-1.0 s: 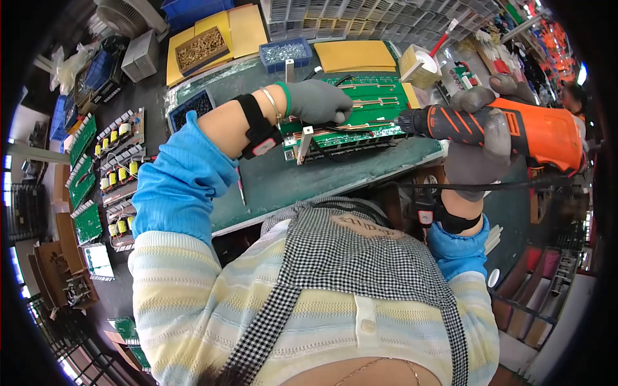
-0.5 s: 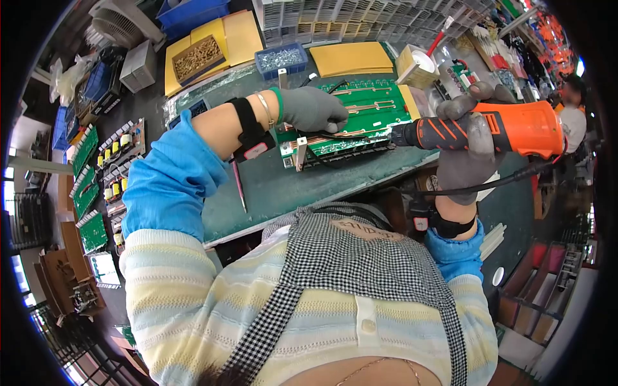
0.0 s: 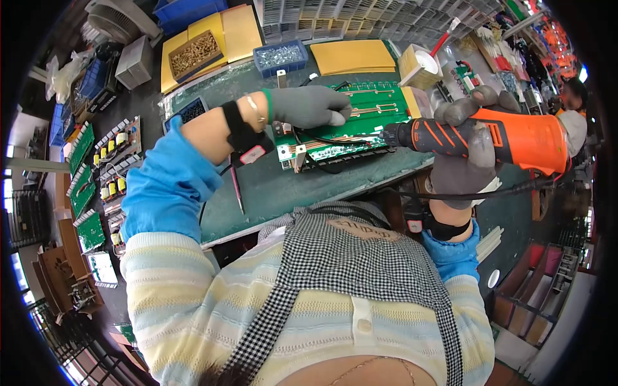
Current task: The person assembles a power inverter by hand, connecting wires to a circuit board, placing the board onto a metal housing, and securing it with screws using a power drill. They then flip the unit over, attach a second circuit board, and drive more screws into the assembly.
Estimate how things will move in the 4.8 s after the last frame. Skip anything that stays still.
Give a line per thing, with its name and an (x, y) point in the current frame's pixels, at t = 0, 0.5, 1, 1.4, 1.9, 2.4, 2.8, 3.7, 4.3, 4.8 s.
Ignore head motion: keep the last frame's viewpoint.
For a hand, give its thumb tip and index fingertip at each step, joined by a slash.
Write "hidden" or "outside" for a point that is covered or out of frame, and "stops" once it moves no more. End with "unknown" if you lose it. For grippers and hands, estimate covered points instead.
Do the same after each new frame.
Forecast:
orange and black power drill: (488, 138) (463, 122) (468, 105) (431, 135) (399, 166) (391, 164) (436, 121) (468, 78) (457, 66) (464, 64)
thin pink pen-like tool: (237, 189) (237, 189) (237, 189) (237, 189) (237, 189) (237, 189) (237, 189) (223, 196) (342, 213) (345, 176)
left hand: (343, 123)/(337, 122) (232, 190)/(227, 188) (206, 186)/(214, 181) (241, 175)/(254, 160) (253, 186)/(272, 177) (255, 182)/(266, 164) (214, 177)/(220, 161) (218, 190)/(221, 169) (334, 193)/(330, 178) (332, 162)/(326, 152)
right hand: (480, 137)/(498, 90) (517, 170)/(473, 72) (547, 145)/(493, 65) (552, 190)/(467, 60) (503, 208)/(409, 130) (489, 230)/(398, 170) (530, 185)/(471, 93) (524, 91)/(480, 37) (449, 64)/(433, 34) (452, 62)/(442, 53)

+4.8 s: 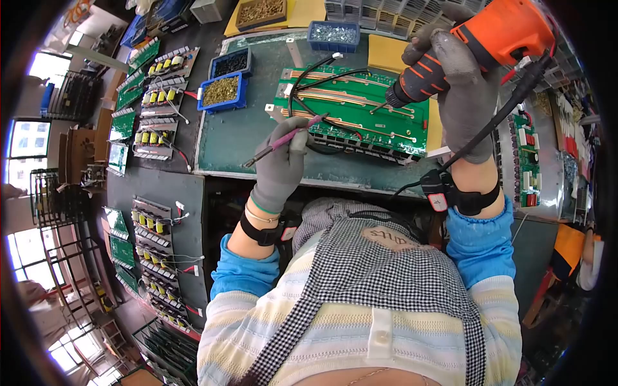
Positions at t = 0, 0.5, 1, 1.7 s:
orange and black power drill: (462, 53) (463, 50) (464, 55) (414, 62)
thin pink pen-like tool: (284, 140) (332, 120) (348, 71) (215, 138)
left hand: (301, 132)/(304, 122) (326, 121)/(325, 114) (339, 90)/(326, 88) (232, 130)/(230, 121)
right hand: (436, 43)/(434, 35) (446, 33)/(452, 7) (451, 34)/(453, 10) (390, 50)/(396, 6)

